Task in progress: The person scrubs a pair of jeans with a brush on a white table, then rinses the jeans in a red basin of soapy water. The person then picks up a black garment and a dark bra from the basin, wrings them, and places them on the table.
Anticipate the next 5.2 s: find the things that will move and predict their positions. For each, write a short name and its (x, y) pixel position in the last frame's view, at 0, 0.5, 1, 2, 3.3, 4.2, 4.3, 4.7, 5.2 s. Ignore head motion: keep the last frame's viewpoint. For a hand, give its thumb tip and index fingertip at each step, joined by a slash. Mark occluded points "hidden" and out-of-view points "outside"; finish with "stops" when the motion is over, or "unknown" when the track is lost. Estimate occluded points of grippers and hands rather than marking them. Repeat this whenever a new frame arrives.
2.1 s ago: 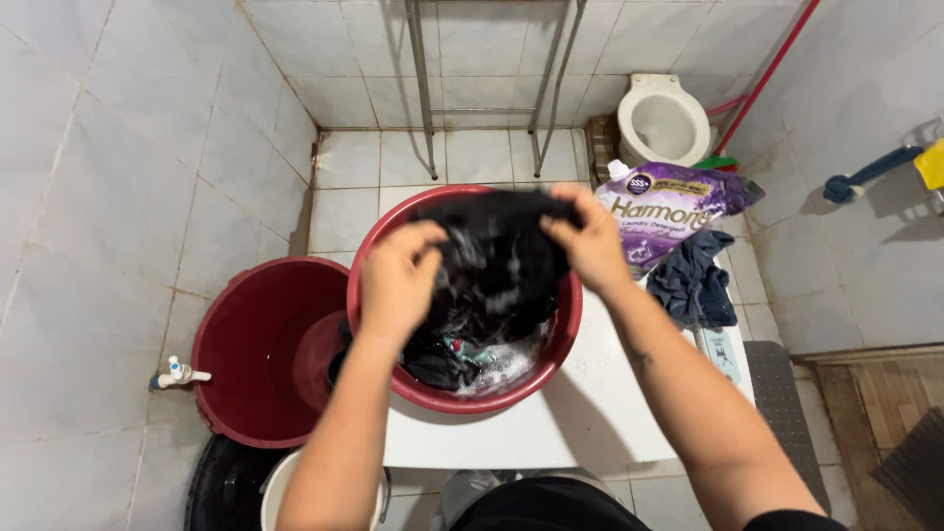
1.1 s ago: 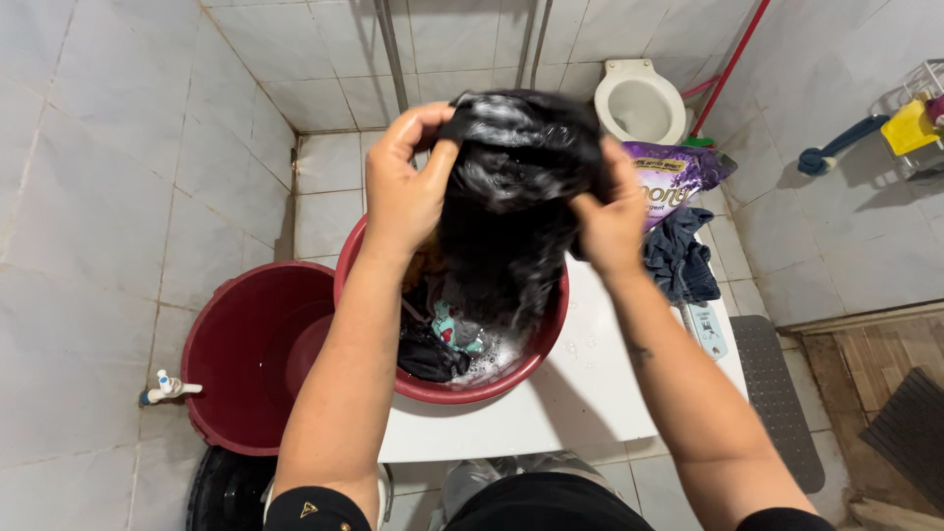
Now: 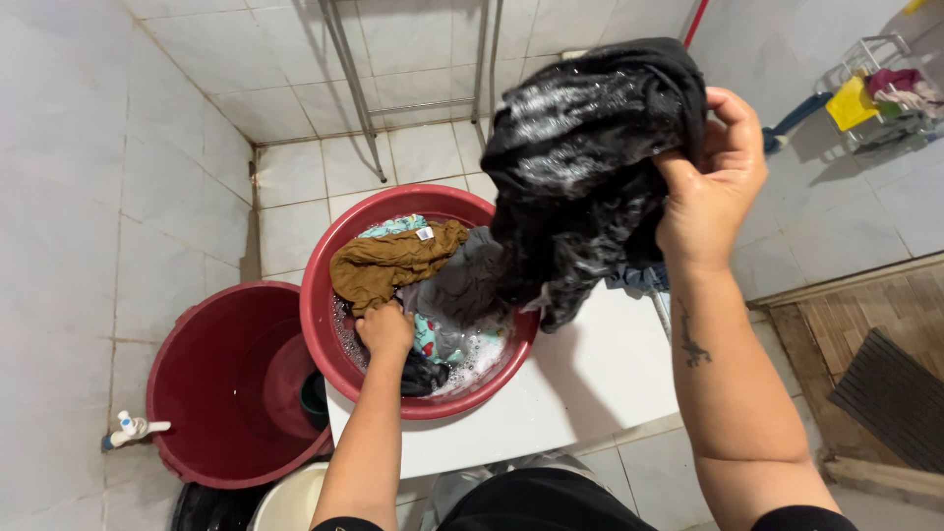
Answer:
wet black garment: (587, 177) (462, 260) (459, 272) (465, 264) (449, 294) stops
dark mauve bra: hidden hidden (417, 305) (379, 245) (562, 218) (606, 323) (601, 344) (591, 346) (627, 347)
left hand: (412, 315)/(399, 312) (414, 314)/(404, 315) (394, 305)/(394, 309) (351, 204)/(340, 209) (530, 133)/(515, 125) (582, 344)/(571, 338) (581, 373)/(568, 363) (566, 335)/(533, 332) (640, 349)/(623, 340)
right hand: (653, 136)/(700, 90) (499, 242)/(515, 206) (493, 251)/(500, 221) (496, 239)/(505, 207) (605, 245)/(608, 218) (682, 331)/(672, 316) (674, 355)/(660, 343) (641, 358)/(655, 350) (638, 379)/(647, 355)

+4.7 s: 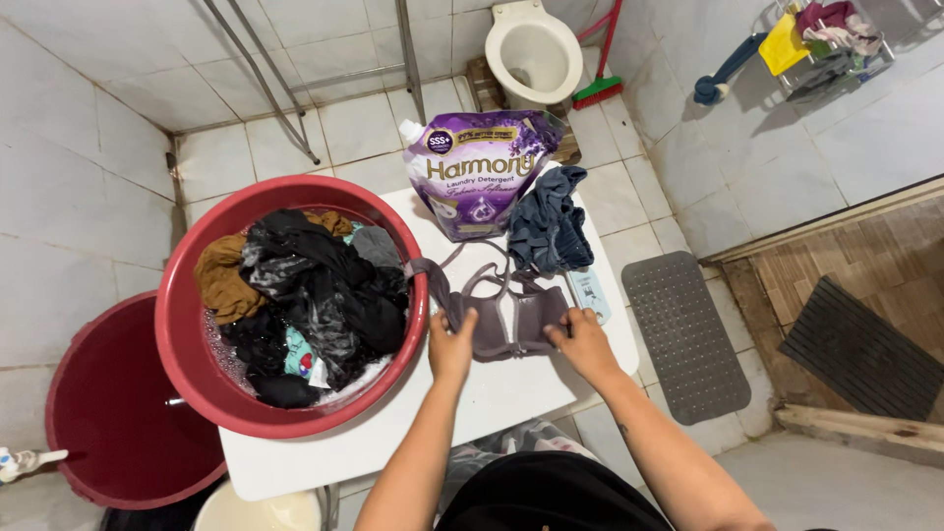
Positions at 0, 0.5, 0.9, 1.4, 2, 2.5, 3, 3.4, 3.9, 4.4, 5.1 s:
dark mauve bra: (506, 320) (546, 317) (510, 329) (534, 293) (520, 292) (540, 306) stops
blue denim shorts: (549, 223) (549, 223) (549, 223) (547, 203) (558, 190) (552, 208) (572, 205) (566, 211) (618, 172) (649, 215) (609, 163)
left hand: (472, 313)/(442, 311) (539, 324)/(524, 315) (473, 360)/(447, 362) (514, 278)/(493, 250) (491, 288)/(484, 278) (498, 301)/(491, 294) (483, 324)/(464, 299) (482, 329)/(465, 304) (558, 230)/(558, 209) (607, 188)/(617, 143) (610, 157)/(593, 127)
right hand: (550, 331)/(565, 321) (556, 350)/(564, 325) (554, 338)/(560, 322) (527, 272)/(541, 205) (569, 210)/(565, 194) (570, 235)/(557, 219) (574, 266)/(598, 242) (582, 209)/(616, 196) (656, 148)/(661, 133) (724, 154)/(714, 130) (636, 219)/(634, 166)

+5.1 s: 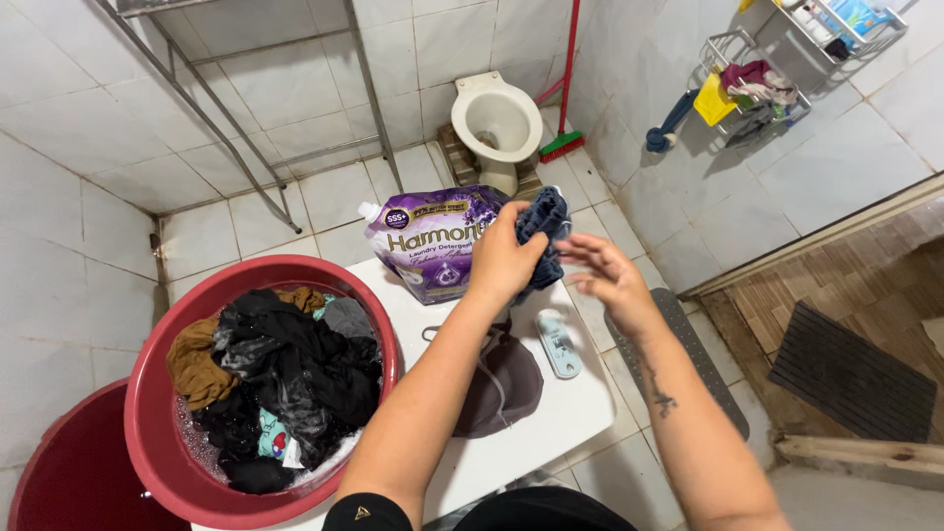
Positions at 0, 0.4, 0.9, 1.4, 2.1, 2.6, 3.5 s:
blue denim shorts: (543, 239) (539, 265) (557, 294) (553, 284) (546, 292) (546, 294) (523, 335)
left hand: (543, 234)/(526, 206) (491, 262)/(487, 237) (571, 353)/(534, 236) (568, 310)/(544, 267) (546, 344)/(521, 246) (480, 280)/(537, 265) (560, 297)/(541, 310)
right hand: (577, 288)/(571, 237) (568, 276)/(607, 228) (560, 285)/(576, 217) (602, 275)/(599, 222) (587, 275)/(600, 252) (566, 299)/(591, 273) (505, 412)/(511, 401)

